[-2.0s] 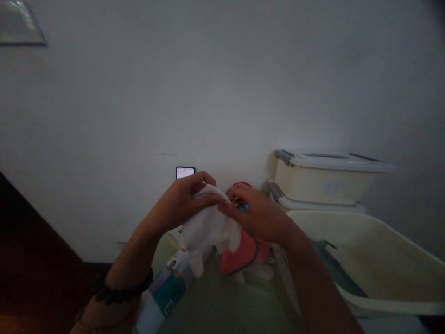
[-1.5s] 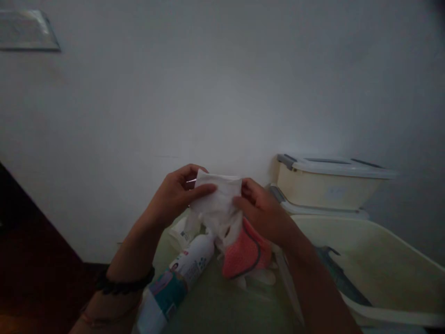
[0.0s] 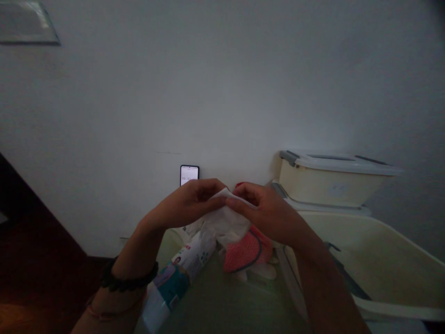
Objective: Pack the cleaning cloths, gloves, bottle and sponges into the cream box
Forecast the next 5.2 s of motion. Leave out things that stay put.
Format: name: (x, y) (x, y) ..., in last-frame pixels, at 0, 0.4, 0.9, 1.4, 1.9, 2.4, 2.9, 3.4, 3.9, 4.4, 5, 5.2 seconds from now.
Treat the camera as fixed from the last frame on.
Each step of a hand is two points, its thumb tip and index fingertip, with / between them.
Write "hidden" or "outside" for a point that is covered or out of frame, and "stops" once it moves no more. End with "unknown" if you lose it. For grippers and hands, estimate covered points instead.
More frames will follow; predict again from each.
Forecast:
white glove: (224, 221) (233, 216) (252, 197) (240, 202) (254, 197) (230, 220) (222, 230) (219, 216) (212, 223) (216, 230) (225, 209) (196, 215)
left hand: (228, 202)/(228, 204) (228, 216)/(227, 200) (212, 216)/(214, 213) (228, 230)/(237, 192) (219, 228)/(210, 228) (222, 208)/(216, 207) (217, 199)/(214, 198) (216, 194)/(212, 194) (215, 196)/(214, 197) (215, 195)/(211, 196) (207, 205)/(194, 206) (183, 205)/(169, 199)
right hand: (227, 200)/(230, 206) (246, 173)/(245, 187) (287, 161)/(276, 170) (261, 165)/(251, 175) (287, 161)/(276, 173) (231, 182)/(232, 191) (220, 201)/(218, 204) (230, 200)/(233, 196) (225, 208)/(234, 211) (235, 199)/(241, 211) (242, 180)/(254, 201) (237, 185)/(240, 209)

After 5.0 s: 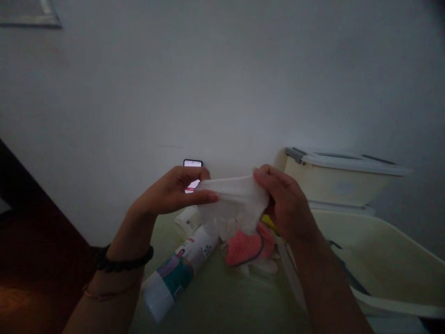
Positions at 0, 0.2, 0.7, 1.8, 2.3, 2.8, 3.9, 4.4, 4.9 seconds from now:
white glove: (234, 201) (206, 205) (236, 206) (218, 206) (224, 213) (219, 211) (225, 215) (225, 217) (223, 219)
left hand: (215, 197)/(201, 197) (195, 193)/(178, 189) (213, 185)/(196, 187) (212, 184)/(210, 187) (213, 187)/(209, 188) (215, 191)/(212, 175) (216, 193)/(215, 190) (217, 197)/(216, 194) (215, 198)/(213, 195)
right hand: (252, 172)/(263, 194) (248, 177)/(249, 201) (266, 164)/(273, 190) (240, 189)/(237, 194) (235, 194)/(242, 209) (241, 187)/(240, 182) (234, 193)/(235, 194) (238, 196)/(235, 192) (232, 201)/(236, 195)

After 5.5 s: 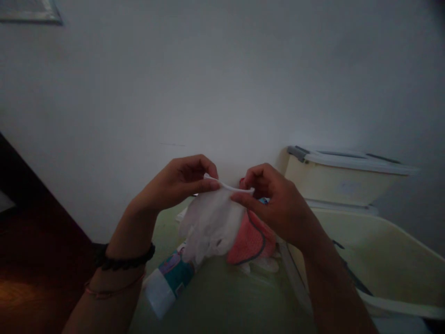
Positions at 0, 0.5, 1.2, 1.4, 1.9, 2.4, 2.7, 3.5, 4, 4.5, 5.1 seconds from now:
white glove: (214, 219) (224, 207) (225, 208) (225, 212) (215, 209) (226, 201) (226, 216) (220, 216) (217, 224) (223, 224) (227, 221)
left hand: (217, 187)/(214, 182) (228, 186)/(220, 181) (222, 189)/(227, 187) (228, 189)/(228, 194) (230, 184)/(226, 179) (215, 189)/(236, 180) (221, 191)/(229, 189) (217, 201)/(220, 198) (216, 210)/(216, 203) (218, 208)/(217, 202) (221, 197)/(224, 197)
right hand: (232, 197)/(243, 185) (235, 188)/(246, 189) (237, 187)/(235, 181) (237, 189)/(237, 182) (232, 189)/(237, 186) (237, 186)/(240, 183) (233, 192)/(236, 186) (232, 191)/(234, 184) (231, 191)/(230, 194) (228, 193)/(232, 194) (230, 194)/(231, 194)

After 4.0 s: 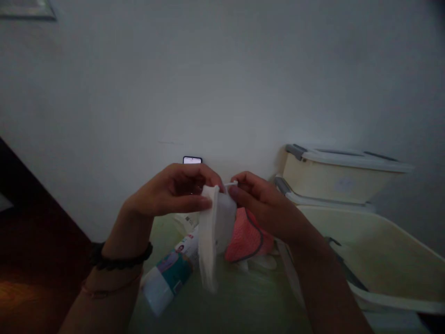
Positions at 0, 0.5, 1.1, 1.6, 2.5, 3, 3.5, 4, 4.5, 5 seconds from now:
white glove: (216, 223) (222, 222) (225, 219) (223, 224) (226, 229) (214, 220) (225, 219) (247, 194) (258, 188) (237, 206)
left hand: (215, 208)/(214, 201) (216, 207)/(216, 201) (220, 195)/(222, 196) (226, 198)/(223, 193) (228, 205)/(225, 200) (228, 190)/(227, 178) (232, 197)/(226, 174) (224, 222)/(230, 209) (224, 214)/(226, 225) (232, 201)/(237, 197)
right hand: (229, 189)/(228, 193) (227, 191)/(230, 193) (229, 193)/(230, 193) (230, 195)/(228, 194) (233, 196)/(236, 202) (237, 193)/(232, 186) (238, 182)/(242, 179) (276, 155)/(274, 152) (286, 153)/(286, 149) (239, 183)/(237, 176)

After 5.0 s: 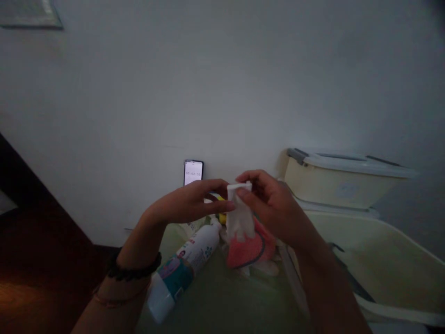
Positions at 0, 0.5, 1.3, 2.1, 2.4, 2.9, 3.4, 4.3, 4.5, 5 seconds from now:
white glove: (239, 213) (240, 211) (241, 196) (239, 188) (243, 196) (241, 203) (241, 198) (229, 205) (232, 202) (230, 196)
left hand: (234, 208)/(238, 203) (242, 197)/(244, 189) (234, 187)/(236, 185) (227, 192)/(233, 182) (236, 181)/(237, 180) (241, 192)/(239, 183) (221, 181)/(220, 173) (232, 181)/(220, 171) (232, 180)/(221, 171) (224, 173)/(226, 168)
right hand: (240, 190)/(239, 183) (251, 195)/(251, 188) (253, 185)/(251, 180) (247, 186)/(249, 175) (243, 183)/(244, 177) (243, 207)/(253, 207) (261, 211)/(270, 210) (243, 199)/(243, 196) (246, 198)/(245, 200) (235, 206)/(234, 206)

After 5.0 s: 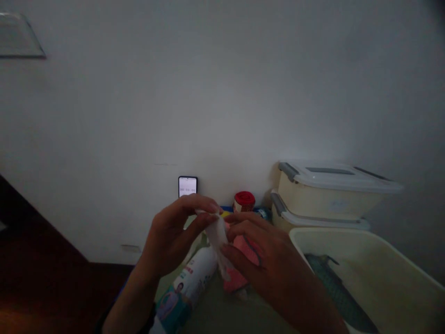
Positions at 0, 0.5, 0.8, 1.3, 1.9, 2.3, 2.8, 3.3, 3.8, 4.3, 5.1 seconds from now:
white glove: (219, 241) (226, 242) (238, 239) (238, 230) (224, 238) (223, 238) (219, 238) (219, 237) (219, 234) (232, 230) (225, 237)
left hand: (212, 216)/(214, 214) (206, 217)/(200, 212) (208, 218)/(202, 215) (215, 230)/(211, 220) (210, 223)/(214, 222) (210, 223)/(215, 224) (208, 222)/(215, 223) (209, 223)/(220, 222) (206, 220)/(211, 222) (198, 223)/(200, 225) (201, 226)/(197, 226)
right hand: (226, 249)/(225, 248) (233, 242)/(232, 243) (247, 238)/(244, 238) (255, 232)/(254, 237) (238, 245)/(238, 247) (235, 241)/(238, 248) (232, 245)/(235, 251) (227, 240)/(222, 227) (228, 243)/(225, 248) (247, 234)/(244, 235) (244, 242)/(242, 243)

